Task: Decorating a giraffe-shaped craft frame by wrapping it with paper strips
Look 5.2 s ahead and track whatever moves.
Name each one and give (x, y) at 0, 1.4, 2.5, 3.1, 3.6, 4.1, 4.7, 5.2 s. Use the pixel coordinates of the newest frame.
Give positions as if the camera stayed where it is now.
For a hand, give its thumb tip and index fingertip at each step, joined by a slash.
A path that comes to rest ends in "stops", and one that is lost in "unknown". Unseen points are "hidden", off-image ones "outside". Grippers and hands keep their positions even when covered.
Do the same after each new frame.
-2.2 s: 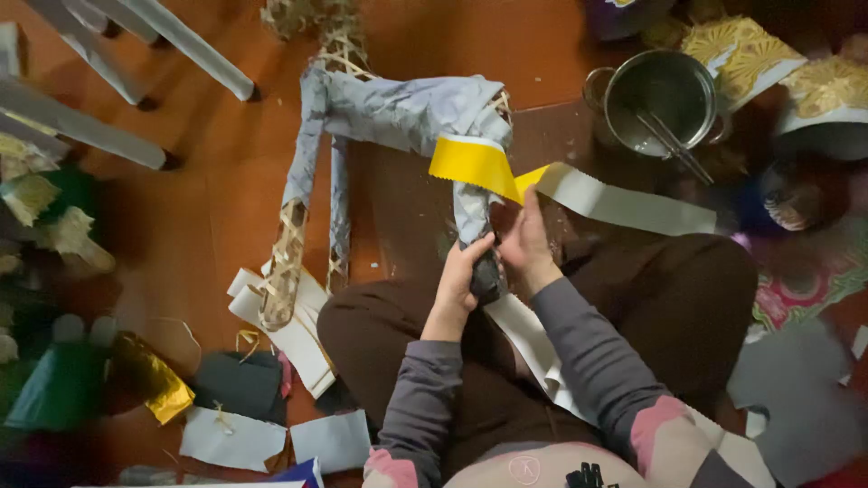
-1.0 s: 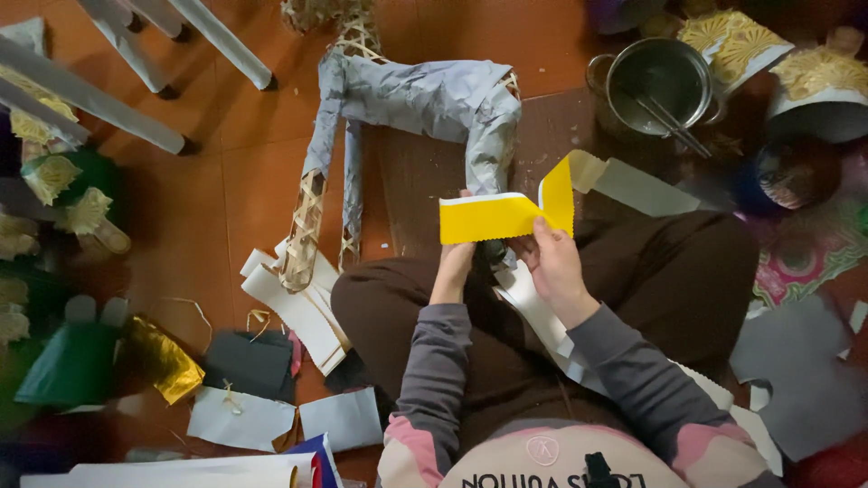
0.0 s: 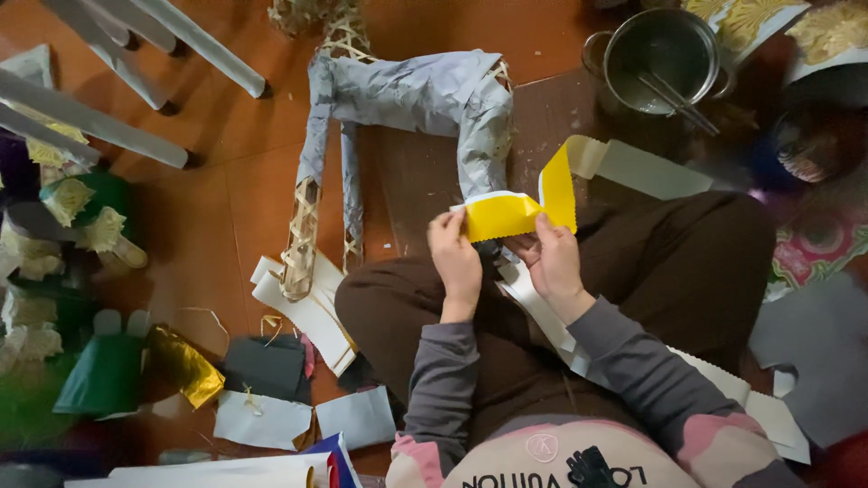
paper-covered woven giraffe frame: (404, 92) (399, 119) (391, 136) (386, 145) (395, 138) stops
yellow paper strip with white back: (540, 210) (456, 237) (491, 176) (521, 193) (504, 211) (527, 210) (532, 199) (478, 237)
left hand: (460, 228)/(463, 208) (466, 230)/(478, 211) (555, 205)/(576, 168) (506, 243)/(496, 227) (507, 238)/(489, 216) (508, 232)/(488, 212) (496, 238)/(477, 225) (481, 251)/(429, 225)
right hand: (542, 210)/(530, 210) (467, 212)/(467, 214) (503, 228)/(497, 220) (525, 200)/(534, 189) (541, 190)/(523, 182) unknown

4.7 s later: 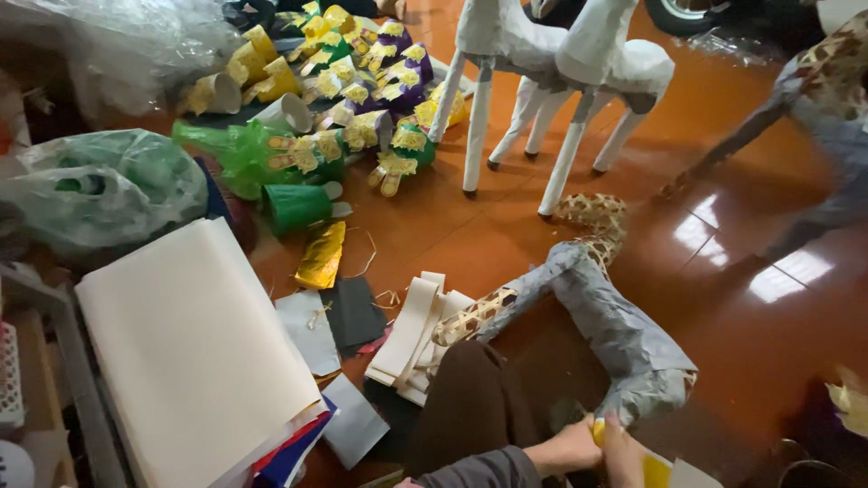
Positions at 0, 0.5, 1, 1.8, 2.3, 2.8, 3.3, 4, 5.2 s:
paper-covered woven giraffe frame: (604, 314) (611, 318) (597, 307) (618, 323) (621, 320) (637, 321) (627, 321) stops
yellow paper strip with white back: (651, 466) (597, 434) (676, 363) (671, 479) (670, 466) (601, 413) (637, 414) (658, 455) (618, 437)
left hand: (612, 452)/(596, 428) (614, 445)/(587, 388) (688, 442)/(714, 413) (629, 459)/(607, 415) (622, 447)/(608, 398) (631, 440)/(597, 382) (701, 450)/(730, 420) (631, 439)/(617, 433) (637, 459)/(618, 448)
right hand: (607, 413)/(602, 434) (612, 409)/(597, 399) (599, 455)/(611, 443) outside (613, 427)/(612, 429) (644, 387)/(610, 389) (624, 428)/(643, 433) outside (659, 393)/(705, 405)

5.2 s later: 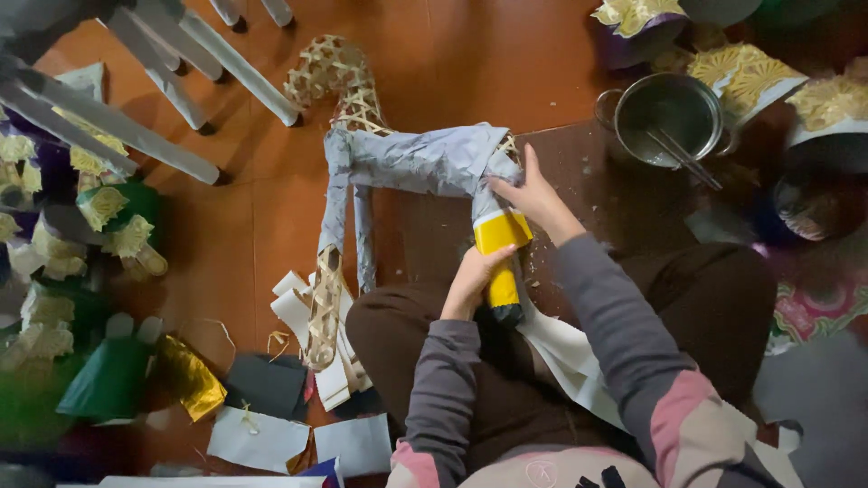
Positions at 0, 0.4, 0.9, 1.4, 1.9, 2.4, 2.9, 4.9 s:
paper-covered woven giraffe frame: (418, 160) (417, 158) (418, 159) (415, 162) (412, 164) (415, 164) (412, 159) (408, 180)
yellow paper strip with white back: (500, 241) (499, 237) (510, 234) (490, 242) (497, 274) (496, 246) (492, 250) (494, 255)
left hand: (522, 244)/(509, 245) (521, 242)/(508, 243) (512, 240)/(474, 220) (508, 243)/(470, 217) (510, 251)/(476, 220) (516, 246)/(474, 219) (459, 204)/(423, 179) (469, 184)/(473, 203)
right hand: (489, 182)/(526, 146) (524, 225)/(512, 230) (531, 221)/(536, 229) (506, 219)/(510, 218) (465, 219)/(490, 228) (480, 200)/(481, 210) (487, 198)/(480, 217) unknown

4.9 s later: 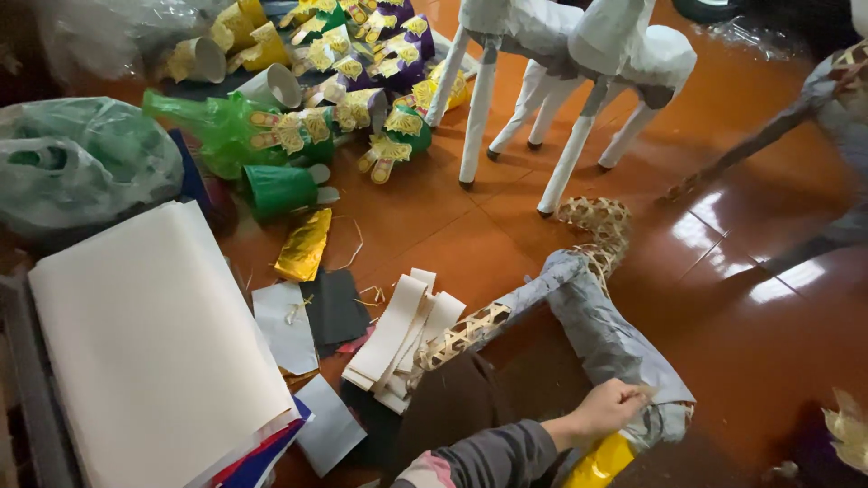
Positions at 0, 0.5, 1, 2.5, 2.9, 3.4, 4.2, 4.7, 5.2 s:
left hand: (647, 396)/(633, 409) (636, 399)/(651, 385) (627, 424)/(649, 392) (636, 427)/(651, 385) (637, 391)/(658, 395) (628, 398)/(644, 386) (636, 463)/(627, 409) (635, 456)/(654, 434) (632, 450)/(625, 408)

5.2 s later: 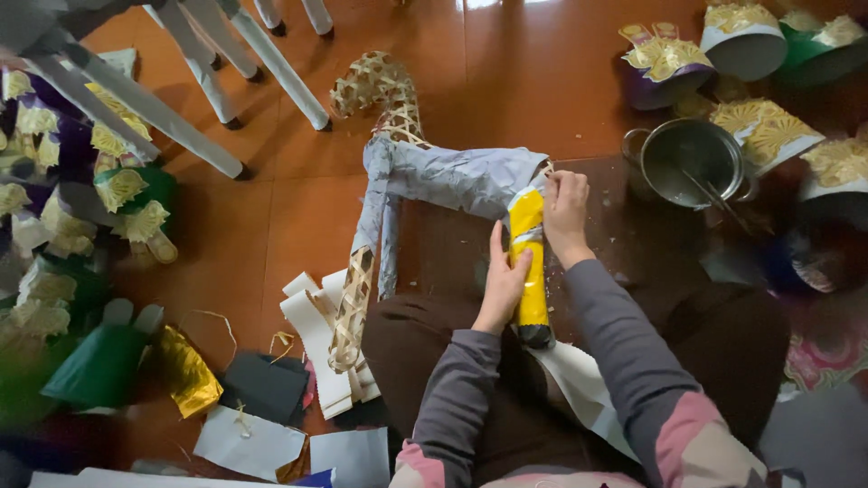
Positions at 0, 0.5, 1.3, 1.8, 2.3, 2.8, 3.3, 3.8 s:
paper-covered woven giraffe frame: (454, 178) (455, 177) (467, 168) (467, 134) (518, 111) (512, 112) (525, 104) (518, 124)
yellow paper strip with white back: (528, 251) (529, 265) (615, 157) stops
left hand: (524, 247)/(498, 222) (514, 229)/(534, 242) (456, 284)/(430, 259) (349, 292)/(334, 279) (417, 265)/(435, 264) (443, 259)/(473, 249) (493, 266)/(505, 243) (337, 337)/(336, 320)
right hand: (548, 180)/(552, 178) (501, 207)/(520, 156) (547, 221)/(548, 236) (532, 249)/(522, 245) unknown

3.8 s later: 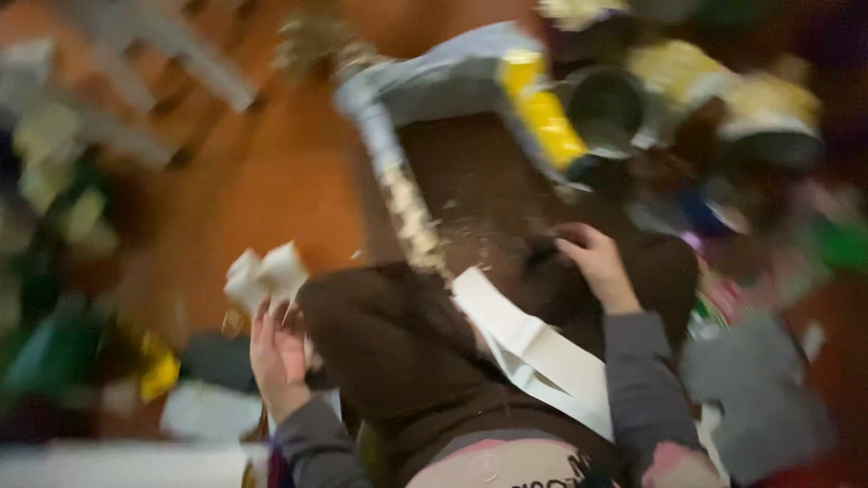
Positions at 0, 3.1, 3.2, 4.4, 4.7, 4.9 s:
black paper sheet: hidden (448, 281) (449, 276) (394, 274) (429, 257) (431, 250)
left hand: (269, 315)/(267, 299) (396, 268)/(396, 268) (393, 259)/(404, 261) (428, 267)/(425, 262) (422, 257)/(424, 259) (421, 257)/(423, 258)

